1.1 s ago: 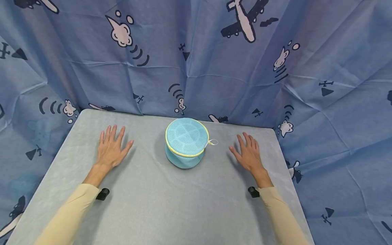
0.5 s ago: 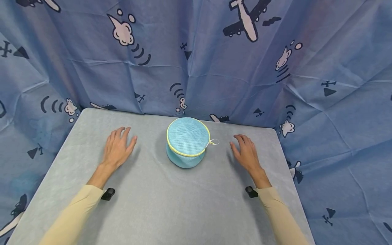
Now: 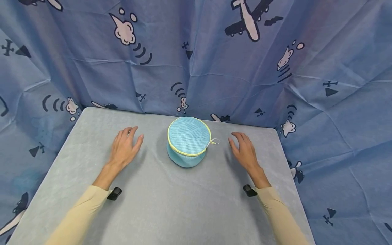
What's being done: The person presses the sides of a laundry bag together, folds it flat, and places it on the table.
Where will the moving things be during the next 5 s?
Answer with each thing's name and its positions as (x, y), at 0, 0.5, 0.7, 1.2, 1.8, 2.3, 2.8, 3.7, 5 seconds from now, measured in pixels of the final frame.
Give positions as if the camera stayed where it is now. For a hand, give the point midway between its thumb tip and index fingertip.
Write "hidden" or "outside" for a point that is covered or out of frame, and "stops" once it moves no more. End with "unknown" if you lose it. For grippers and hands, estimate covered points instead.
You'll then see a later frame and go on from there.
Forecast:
light blue mesh laundry bag with yellow rim: (189, 142) (189, 142) (189, 142) (189, 142) (189, 142) (189, 141) (189, 142) (187, 152) (184, 160)
left hand: (147, 132) (154, 130) (158, 130) (165, 131) (173, 131) (176, 134) (176, 136) (174, 146) (173, 153)
right hand: (237, 136) (232, 133) (230, 133) (223, 131) (218, 132) (215, 135) (215, 137) (214, 145) (209, 152)

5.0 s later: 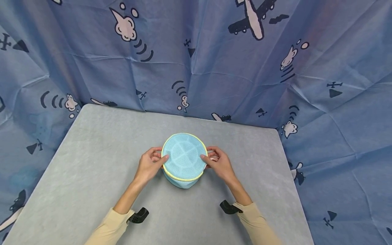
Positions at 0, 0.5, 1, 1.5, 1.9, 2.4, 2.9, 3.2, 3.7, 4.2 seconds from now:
left hand: (173, 152) (172, 154) (171, 157) (170, 158) (170, 158) (173, 155) (180, 160) stops
right hand: (209, 152) (207, 154) (205, 156) (203, 158) (203, 158) (202, 156) (196, 158) (193, 158) stops

